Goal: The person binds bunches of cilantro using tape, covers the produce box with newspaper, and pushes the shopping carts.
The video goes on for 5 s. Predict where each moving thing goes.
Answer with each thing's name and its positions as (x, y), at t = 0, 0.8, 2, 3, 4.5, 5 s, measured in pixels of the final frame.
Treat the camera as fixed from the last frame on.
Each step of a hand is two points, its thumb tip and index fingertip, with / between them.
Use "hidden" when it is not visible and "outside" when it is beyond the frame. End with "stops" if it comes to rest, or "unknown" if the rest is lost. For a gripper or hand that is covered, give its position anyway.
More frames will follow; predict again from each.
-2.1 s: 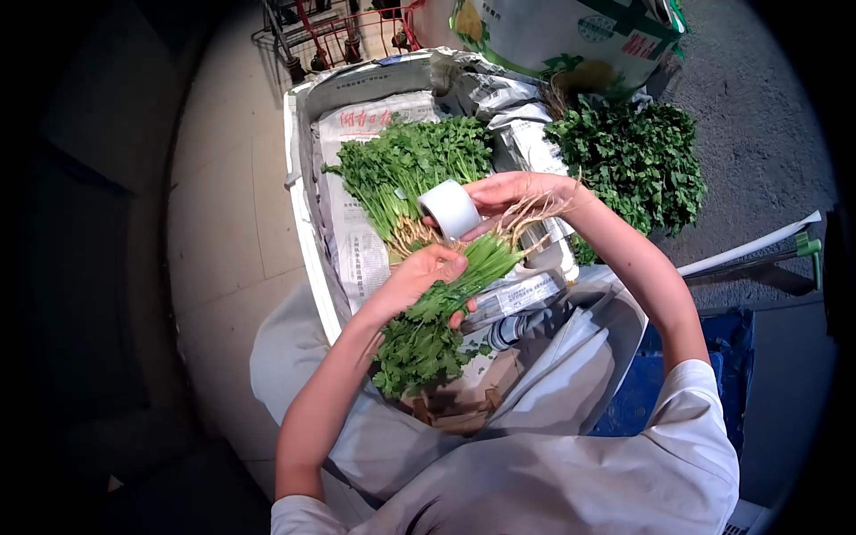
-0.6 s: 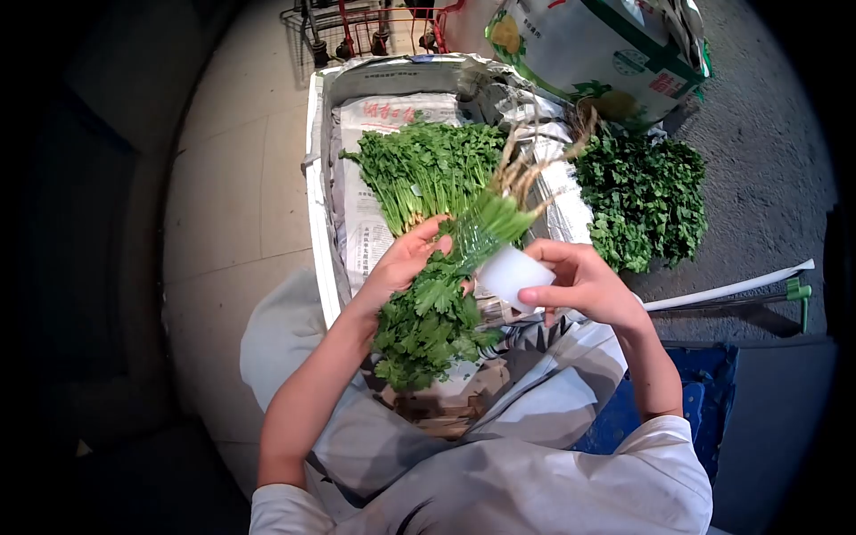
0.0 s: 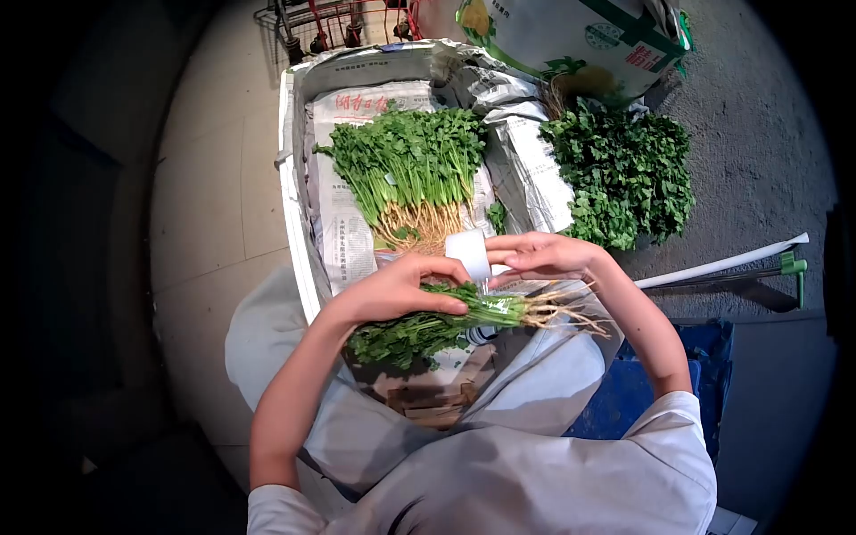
roll of clear tape: (467, 255) (427, 197) (481, 272) (456, 247) (445, 217) (476, 241)
bunch of cilantro: (451, 318) (424, 274) (429, 267) (418, 283) (419, 270) (439, 263)
left hand: (463, 314)/(468, 293) (440, 248)/(427, 254) (425, 223)/(445, 234) (421, 225)/(432, 217) (414, 221)/(427, 214) (426, 236)/(436, 230)
right hand: (506, 261)/(468, 247) (407, 192)/(408, 198) (489, 288)/(469, 267) (455, 279)/(460, 238) (448, 266)/(435, 223) (470, 264)/(468, 230)

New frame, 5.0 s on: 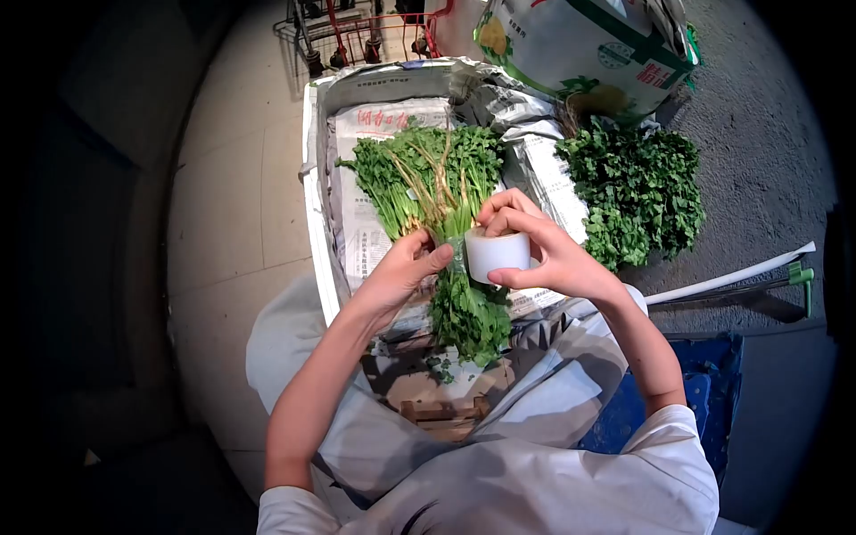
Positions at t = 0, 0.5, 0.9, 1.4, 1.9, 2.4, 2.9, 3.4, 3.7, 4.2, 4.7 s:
roll of clear tape: (498, 254) (490, 230) (502, 240) hidden hidden hidden hidden (429, 247) (429, 247) (447, 232) (567, 175)
bunch of cilantro: (461, 274) (449, 265) (458, 298) (418, 278) (447, 286) (481, 264) (666, 206) (670, 181) hidden hidden hidden
left hand: (451, 248)/(458, 244) (442, 227)/(452, 220) (441, 257)/(454, 238) (408, 215)/(441, 234) (434, 235)/(472, 247) (484, 253)/(489, 247) (476, 246)/(475, 240) (384, 203)/(390, 205) (387, 221)/(386, 216) (391, 236)/(400, 230) (376, 232)/(393, 225)
right hand: (492, 275)/(491, 243) (476, 228)/(486, 198) (489, 237)/(505, 223) (433, 257)/(440, 228) (487, 205)/(439, 204) (500, 221)/(494, 199) (668, 185)/(683, 176) (647, 146)/(654, 139) (514, 202)/(511, 200) (446, 255)/(453, 238) (566, 193)/(573, 181)

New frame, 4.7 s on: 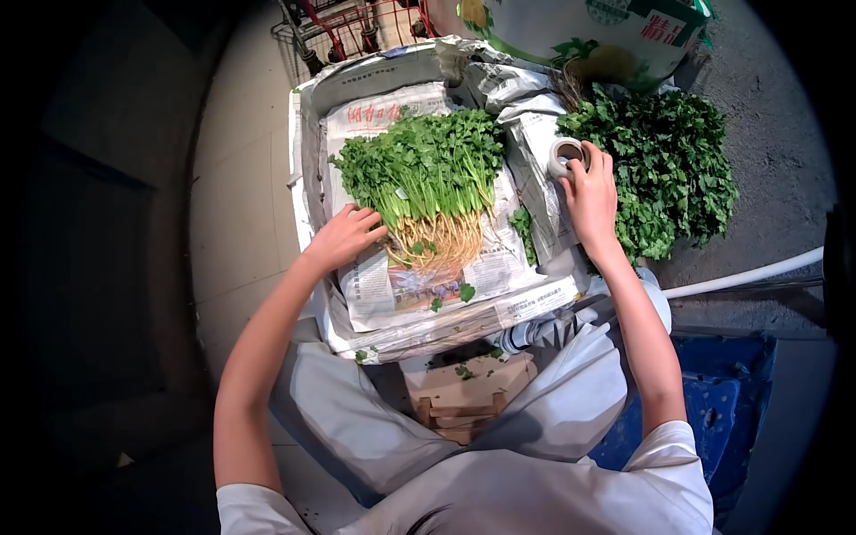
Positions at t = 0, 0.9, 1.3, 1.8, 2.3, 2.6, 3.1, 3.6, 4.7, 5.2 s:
bunch of cilantro: hidden hidden hidden hidden (366, 192) (364, 196) (370, 199) (369, 204) (396, 243) (407, 253)
left hand: (364, 239)/(380, 230) (387, 225)/(402, 223) (380, 225)/(398, 222) (375, 225)/(395, 223) (365, 223)/(379, 216) (357, 215)/(372, 209) (356, 200)/(370, 188) (369, 219)/(390, 208) (372, 193)/(377, 185) (330, 186)/(356, 196)
right hand: (568, 180)/(575, 165) (562, 171)/(573, 159) (507, 196)/(510, 189) (439, 227)/(441, 223) (396, 224)/(387, 227) (390, 227)/(382, 222) (409, 193)/(399, 209) (395, 220)/(390, 226) (387, 210)/(397, 179) (440, 191)/(419, 171)

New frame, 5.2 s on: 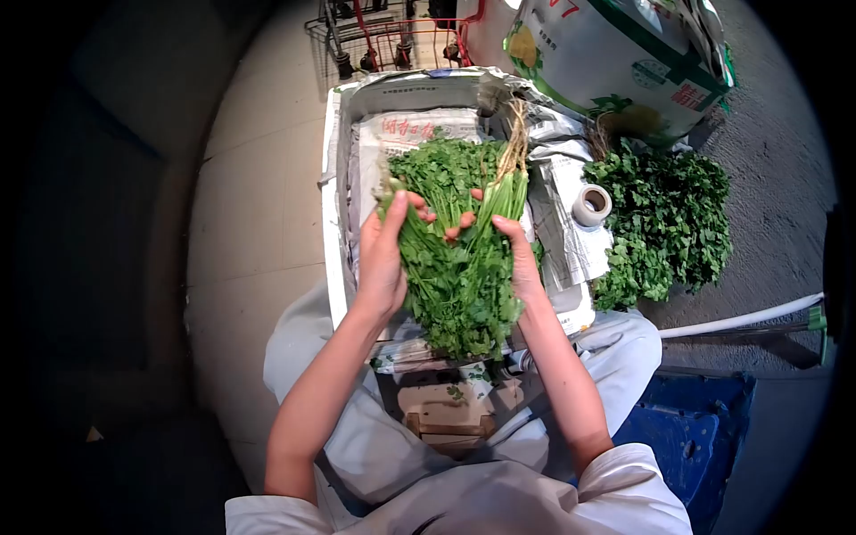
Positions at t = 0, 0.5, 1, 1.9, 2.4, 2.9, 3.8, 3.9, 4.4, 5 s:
bunch of cilantro: (457, 267) (431, 281) (655, 294) (523, 320) (489, 323) (474, 306) (457, 304) (457, 303) (457, 288) (441, 307)
left hand: (398, 192)/(418, 207) (409, 197)/(413, 198) (298, 161)/(305, 165) (496, 287)/(496, 266) (485, 293)/(484, 277) (472, 273)/(473, 263) (456, 258)/(455, 251) (453, 259)/(449, 250) (417, 236)/(424, 227) (439, 249)/(435, 235)
right hand: (496, 216)/(472, 194) (564, 243)/(545, 218) (705, 248)/(695, 229) (504, 329)/(472, 289) (467, 327)/(462, 282) (479, 296)/(504, 248) (463, 273)/(481, 258) (479, 264)/(486, 257) (686, 275)/(676, 259) (452, 269)/(455, 239)

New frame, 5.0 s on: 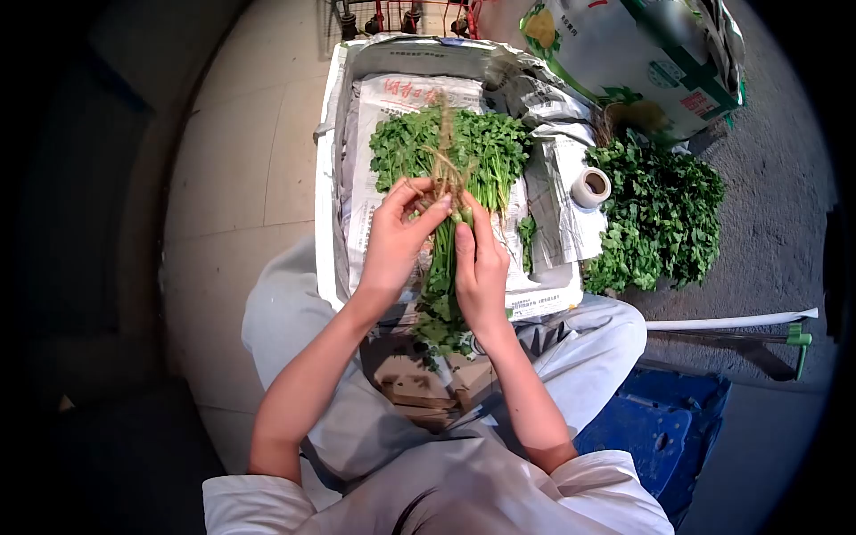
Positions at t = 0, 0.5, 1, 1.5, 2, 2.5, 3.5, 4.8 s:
roll of clear tape: (590, 187) (590, 187) (590, 187) (590, 187) (590, 187) (533, 219) (494, 272) (510, 287)
bunch of cilantro: (444, 265) (457, 269) (467, 287) (476, 304) (458, 283) (463, 267) (454, 283) (465, 294)
left hand: (449, 203)/(445, 190) (457, 201)/(463, 188) (504, 288)/(474, 207) (502, 316)/(505, 292) (489, 266)/(486, 269) (501, 252)/(498, 239) (494, 283)/(482, 268) (506, 299)/(495, 286)
right hand: (461, 225)/(464, 196) (454, 229)/(466, 213) (471, 225)/(481, 225) (486, 234)/(475, 225) (552, 197)/(571, 183) (542, 237)/(544, 232) (520, 265)/(530, 263) (544, 269)/(546, 264)

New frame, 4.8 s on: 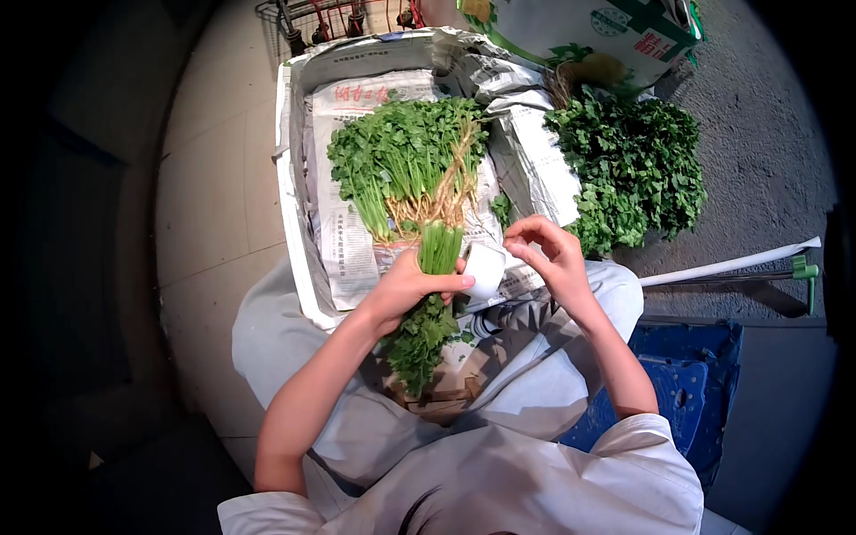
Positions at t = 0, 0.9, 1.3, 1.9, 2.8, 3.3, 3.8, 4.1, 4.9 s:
roll of clear tape: (483, 270) (465, 248) (475, 251) (464, 253) (456, 252) (464, 248) (462, 252) (459, 241) (464, 242)
bunch of cilantro: (432, 288) (421, 278) stops
left hand: (474, 284)/(463, 273) (461, 269)/(448, 255) (468, 269)/(455, 249) (463, 268)/(451, 258) (452, 263)/(445, 250) (461, 263)/(447, 255) (459, 265)/(447, 254) (456, 256)/(443, 246) (461, 259)/(451, 251)
right hand: (510, 247)/(512, 241) (485, 250)/(492, 246) (497, 230)/(503, 226) (466, 249)/(475, 243) (461, 238)/(467, 235) (472, 220)/(475, 221) (464, 214)/(459, 210) (481, 230)/(483, 216) (505, 208)/(504, 208)

